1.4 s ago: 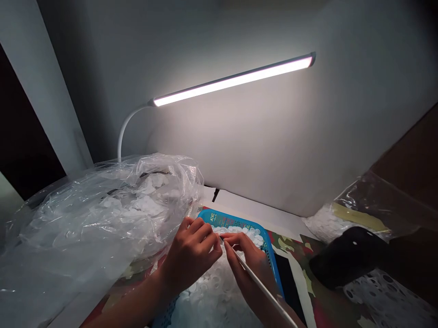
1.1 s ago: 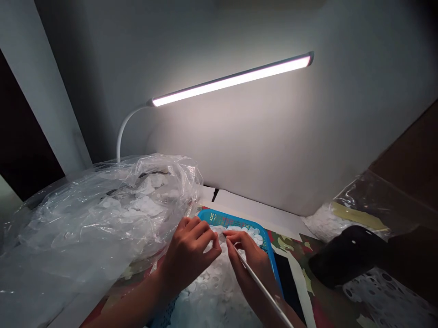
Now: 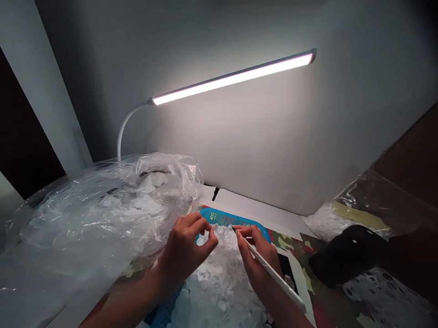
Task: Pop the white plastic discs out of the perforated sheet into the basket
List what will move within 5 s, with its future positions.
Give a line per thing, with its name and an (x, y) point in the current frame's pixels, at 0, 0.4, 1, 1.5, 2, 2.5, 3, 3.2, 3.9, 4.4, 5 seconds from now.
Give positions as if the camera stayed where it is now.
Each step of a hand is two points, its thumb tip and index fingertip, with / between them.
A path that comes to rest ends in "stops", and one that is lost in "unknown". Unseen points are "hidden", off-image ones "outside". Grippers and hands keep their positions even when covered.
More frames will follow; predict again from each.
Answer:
white pen-like tool with black tip: (268, 268) (276, 262) (295, 268) (285, 265) (281, 255) (271, 248) (269, 247) (269, 248) (272, 264) (272, 258) (267, 272)
white perforated plastic sheet: (224, 239) (228, 234) (249, 228) (234, 236) (231, 239) (228, 245) (225, 243) (226, 243) (225, 243) (227, 241) (222, 248)
left hand: (208, 228)/(207, 237) (204, 223)/(204, 232) (206, 232)/(206, 244) (212, 238)/(213, 244) (217, 238)/(214, 246) (220, 234)/(222, 238) (213, 228)/(213, 235) (213, 228)/(213, 236) (218, 232)/(219, 238) (217, 229)/(221, 230) (216, 233)/(219, 240)
right hand: (239, 234)/(235, 240) (246, 228)/(243, 232) (265, 223)/(262, 223) (249, 229)/(246, 232) (247, 229)/(243, 233) (242, 233)/(239, 238) (239, 234)/(237, 240) (238, 234)/(236, 239) (235, 239)/(232, 242) (238, 234)/(233, 236) (230, 241)/(223, 240)

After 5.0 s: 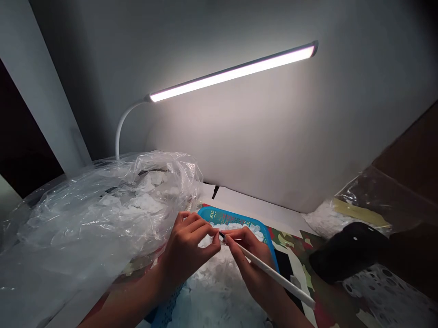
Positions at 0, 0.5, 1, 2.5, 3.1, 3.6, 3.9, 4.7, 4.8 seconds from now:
white pen-like tool with black tip: (267, 270) (269, 273) (284, 260) (261, 244) (263, 244) (263, 244) (264, 244) (265, 253) (266, 253)
white perforated plastic sheet: (222, 246) (223, 240) (237, 237) (224, 247) (226, 250) (226, 247) (227, 247) (223, 243) (223, 243)
left hand: (216, 231)/(219, 238) (215, 231)/(216, 241) (218, 243)/(219, 251) (215, 226)/(217, 232) (215, 229)/(213, 227) (215, 229)/(213, 224) (215, 229)/(213, 225) (217, 230)/(214, 227) (218, 230)/(215, 228)
right hand: (229, 239)/(222, 239) (234, 236)/(229, 237) (250, 224)/(249, 229) (234, 238)/(239, 249) (233, 234)/(235, 243) (234, 233)/(234, 242) stops

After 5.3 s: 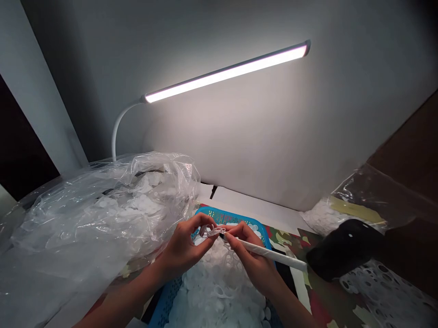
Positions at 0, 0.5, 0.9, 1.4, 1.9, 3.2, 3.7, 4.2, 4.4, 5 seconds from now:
white pen-like tool with black tip: (264, 251) (263, 246) (263, 250) (263, 245) (263, 238) (260, 248) (259, 261) (261, 252) (262, 248) (262, 240)
white perforated plastic sheet: (220, 243) (224, 244) (220, 243) (224, 244) (231, 249) (224, 248) (220, 252) (221, 243) (224, 246) (227, 254)
left hand: (217, 232)/(214, 231) (214, 228)/(210, 226) (216, 231)/(212, 230) (207, 225)/(204, 215) (212, 251)/(225, 258) (216, 238)/(219, 240) (211, 237)/(210, 245) (208, 230)/(209, 238) (214, 242)/(215, 247) (217, 242)/(220, 235)
right hand: (230, 233)/(229, 241) (232, 230)/(230, 239) (229, 233)/(228, 241) (230, 231)/(229, 240) (233, 228)/(235, 239) (227, 236)/(228, 245) (224, 242)/(222, 248) (231, 236)/(233, 245) (232, 232)/(234, 244) (232, 232)/(236, 243)

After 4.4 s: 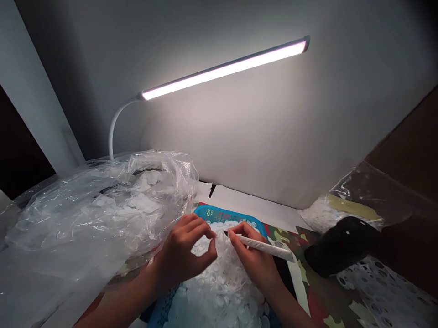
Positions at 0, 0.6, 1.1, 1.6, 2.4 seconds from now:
left hand: (212, 240)/(213, 245) (215, 240)/(218, 233) (215, 234)/(215, 238) (214, 225)/(211, 236) (214, 234)/(216, 240)

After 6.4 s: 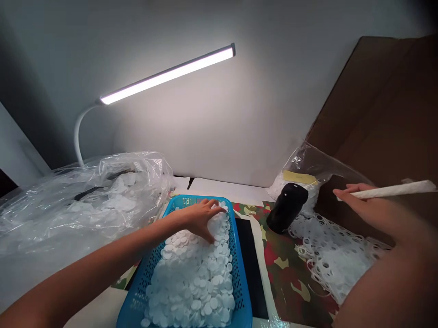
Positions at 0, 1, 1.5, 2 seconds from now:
white pen-like tool with black tip: (383, 191) hidden hidden (360, 190)
left hand: (211, 243)/(226, 214) (203, 226)/(212, 213) (216, 238)/(220, 216) (210, 236)/(221, 219)

